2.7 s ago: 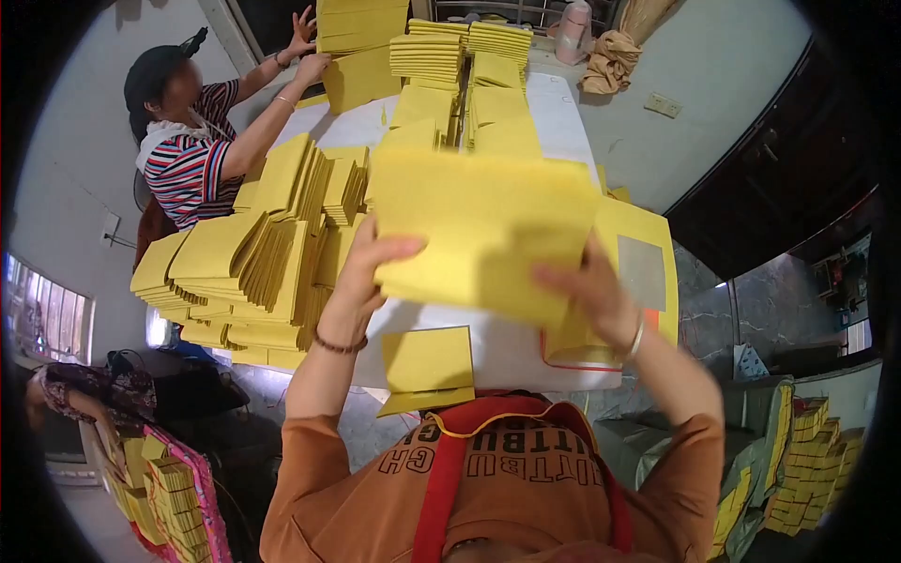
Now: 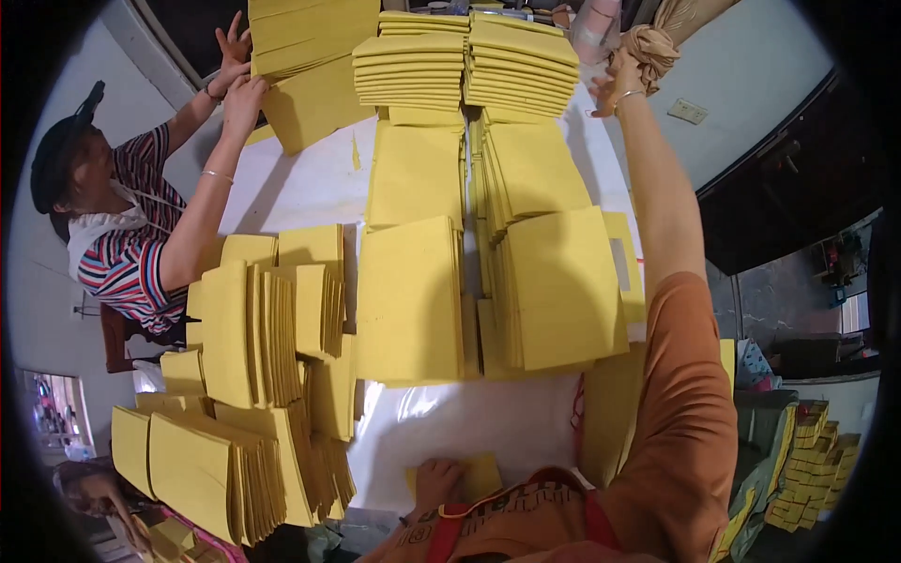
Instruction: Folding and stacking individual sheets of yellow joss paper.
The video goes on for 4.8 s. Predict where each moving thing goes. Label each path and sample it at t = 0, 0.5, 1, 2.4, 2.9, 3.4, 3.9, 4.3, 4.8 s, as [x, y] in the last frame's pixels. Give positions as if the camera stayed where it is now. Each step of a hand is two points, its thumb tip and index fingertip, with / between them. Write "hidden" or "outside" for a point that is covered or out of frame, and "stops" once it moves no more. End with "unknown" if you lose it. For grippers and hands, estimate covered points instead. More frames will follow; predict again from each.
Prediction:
folded yellow joss paper sheet: [465, 480] [458, 491] [449, 484] [431, 478] [448, 480] [458, 432] [452, 440] [449, 431] [431, 421]
left hand: [459, 480]/[467, 464] [441, 497]/[450, 483] [446, 503]/[446, 481] [423, 490]/[375, 488] [430, 486]/[425, 483] [428, 443]/[400, 422] [452, 435]/[444, 415] [454, 427]/[445, 407] [434, 413]/[424, 393]
right hand: [621, 44]/[603, 65] [716, 56]/[688, 50] [812, 293]/[795, 255] [478, 470]/[473, 463] [479, 464]/[481, 430] [487, 435]/[494, 406] [470, 442]/[464, 416] [507, 485]/[501, 451] [647, 477]/[637, 470]

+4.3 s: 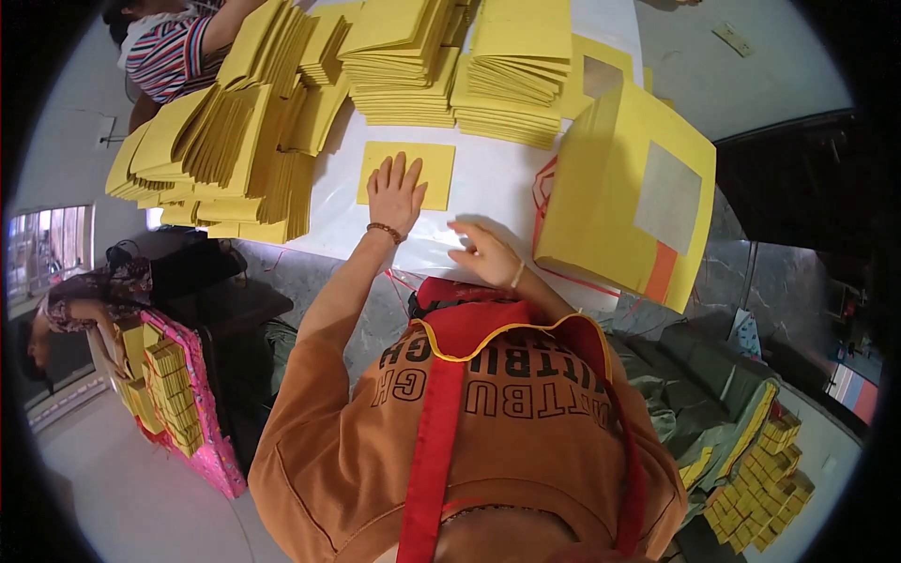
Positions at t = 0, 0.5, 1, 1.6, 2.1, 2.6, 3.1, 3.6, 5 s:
folded yellow joss paper sheet: [411, 175] [394, 163] [403, 159] stops
yellow joss paper sheet with silver foil: [662, 197] [662, 197] [662, 197] [662, 197] [659, 203] [662, 197] [672, 191] [657, 247] [660, 205]
left hand: [422, 189]/[418, 164] [406, 171]/[402, 149] [542, 162]/[559, 130] [626, 254]/[629, 182] [632, 273]/[644, 263] [636, 253]/[632, 248] [641, 252]/[652, 229] [611, 267]/[629, 252] [611, 178]/[593, 183]
right hand: [456, 256]/[459, 218] [611, 313]/[601, 302] [733, 232]/[721, 191] [714, 238]/[706, 204] [711, 255]/[668, 243] [713, 257]/[666, 245] [675, 244]/[675, 220] [672, 285]/[673, 272] [681, 248]/[686, 223]

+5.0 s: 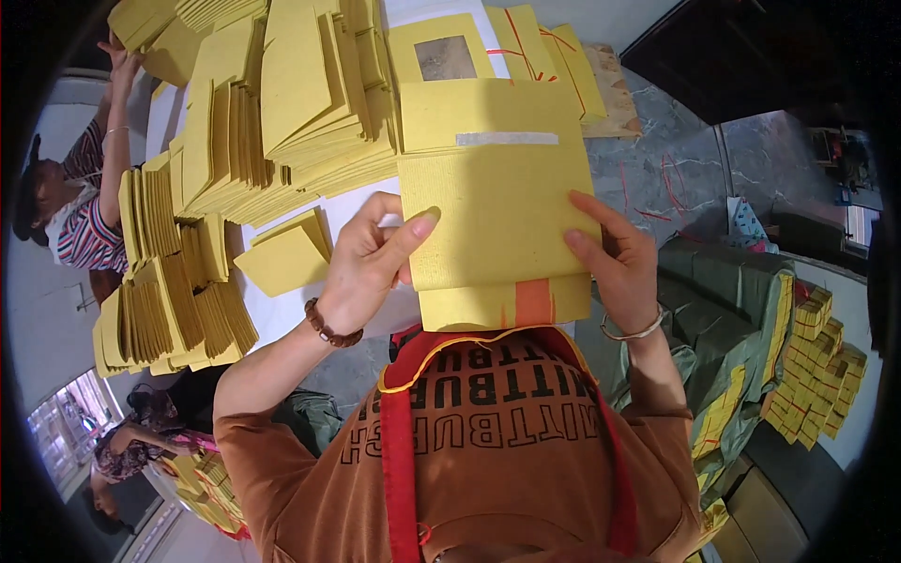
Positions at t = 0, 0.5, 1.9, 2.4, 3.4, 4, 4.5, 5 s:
yellow joss paper sheet with silver foil: [500, 218] [503, 210] [282, 259] [294, 251] [280, 276] stops
yellow joss paper sheet with silver foil: [490, 110] [490, 110] [490, 110] [490, 110] [506, 201] [504, 191] stops
left hand: [426, 219]/[417, 228] [511, 277]/[546, 208] [289, 271]/[293, 243] [307, 272]/[306, 235] [487, 305]/[497, 290] [483, 272]/[481, 269] [470, 335]/[496, 253] [487, 325]/[523, 285]
right hand: [572, 236]/[571, 198] [567, 241]/[571, 203] [606, 244]/[571, 196] [583, 242]/[568, 213] [569, 240]/[547, 235] [599, 241]/[554, 239] [565, 237]/[557, 209] [578, 254]/[557, 239]

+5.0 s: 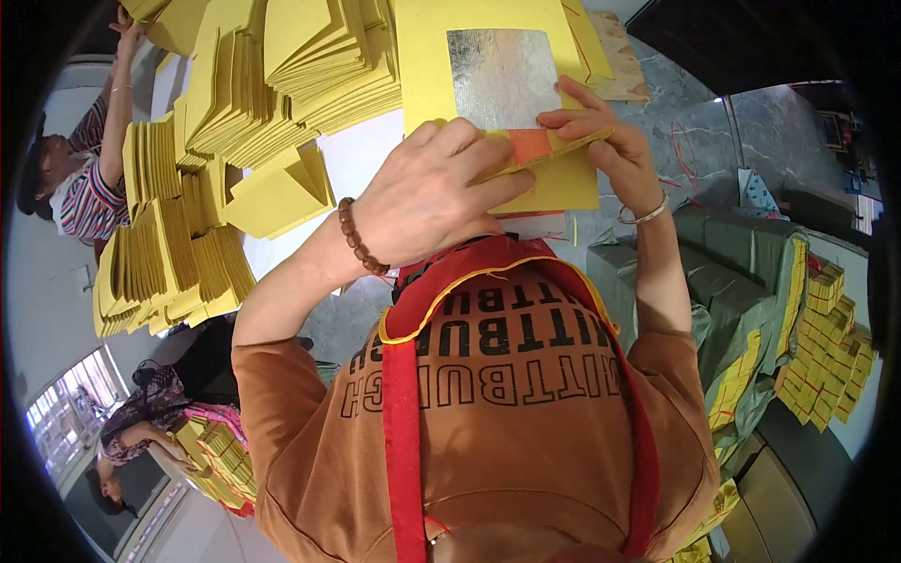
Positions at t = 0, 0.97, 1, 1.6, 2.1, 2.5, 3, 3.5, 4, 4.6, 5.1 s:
yellow joss paper sheet with silver foil: [277, 196] [277, 196] [277, 196] [277, 196] [277, 196] [277, 196] [277, 196] [277, 196] [277, 196] [306, 208] [293, 180]
yellow joss paper sheet with silver foil: [500, 87] [504, 105] [507, 112] [498, 94] [495, 105] [498, 103] [497, 114] [483, 101] [359, 254] [375, 274] [323, 233]
left hand: [486, 225]/[522, 175] [427, 160]/[449, 117] [424, 168]/[448, 127] [426, 102]/[430, 93] [425, 113]/[393, 62] [519, 182]/[533, 95] [516, 174]/[528, 101] [476, 150]/[469, 91] [347, 290]/[335, 259] [250, 252]/[263, 241] [250, 212]/[249, 200]
right hand: [580, 150]/[556, 136] [572, 143]/[571, 125] [576, 146]/[574, 129] [566, 119]/[563, 81] [561, 122]/[559, 92] [565, 125]/[563, 95] [536, 213]/[532, 147] [566, 200]/[557, 163] [379, 222]/[359, 231] [397, 257]/[384, 256] [339, 226]/[334, 221]

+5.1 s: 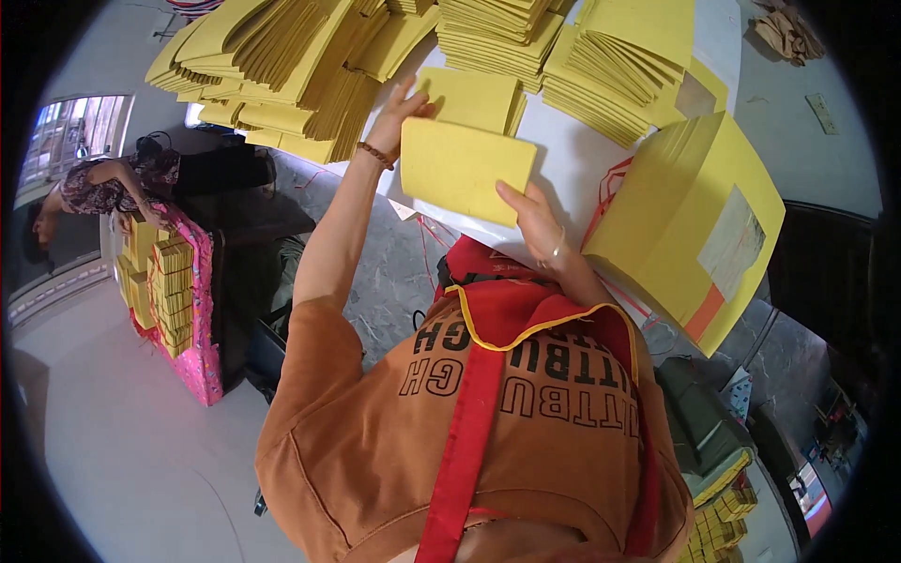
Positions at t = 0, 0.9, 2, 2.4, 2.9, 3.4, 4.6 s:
yellow joss paper sheet with silver foil: [466, 169] [472, 109] [471, 122] [481, 114] [480, 115] [472, 111] [477, 104]
left hand: [415, 90]/[414, 78] [429, 98]/[419, 83] [441, 133]/[443, 104] [444, 109]/[434, 87] [497, 115]/[498, 98] [489, 119]/[488, 99] [637, 253]/[670, 236]
right hand: [500, 183]/[489, 171] [493, 137]/[514, 115] [502, 146]/[523, 121] [498, 139]/[535, 112] [496, 143]/[530, 109] [494, 148]/[519, 115] [742, 363]/[728, 343]

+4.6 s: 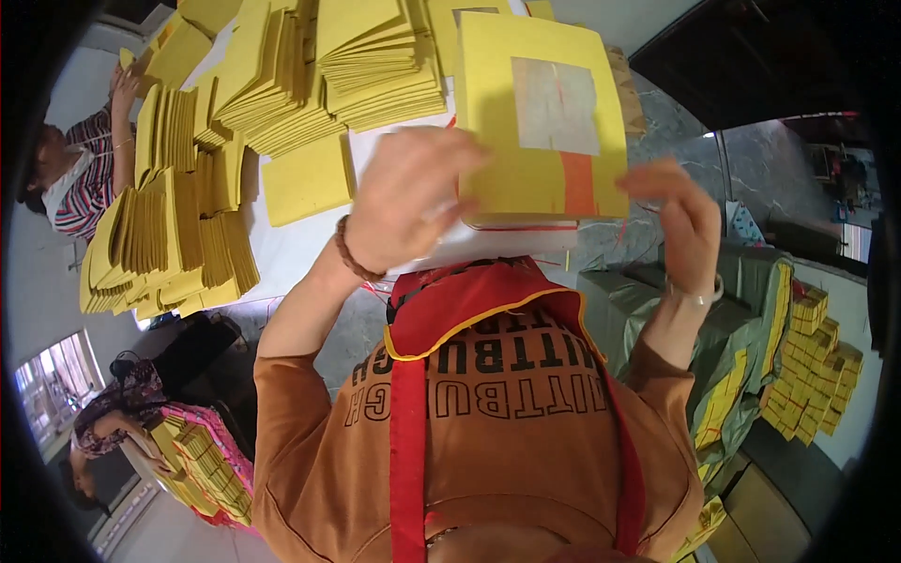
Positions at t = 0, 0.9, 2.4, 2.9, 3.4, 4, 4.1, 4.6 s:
yellow joss paper sheet with silver foil: [545, 115] [550, 111] [547, 143] [547, 107] [538, 121] [534, 126] stops
left hand: [463, 194]/[474, 156] [530, 171]/[529, 166] [463, 164]/[505, 137] [491, 123]/[486, 135] [479, 124]/[485, 140] [477, 129]/[484, 140] [475, 128]/[481, 140] [483, 116]/[483, 81]
right hand: [650, 196]/[620, 192] [635, 180]/[592, 170] [604, 180]/[602, 160] [603, 147]/[624, 101] [603, 155]/[625, 112] [597, 161]/[589, 143] [598, 157]/[590, 139] [594, 150]/[586, 138]

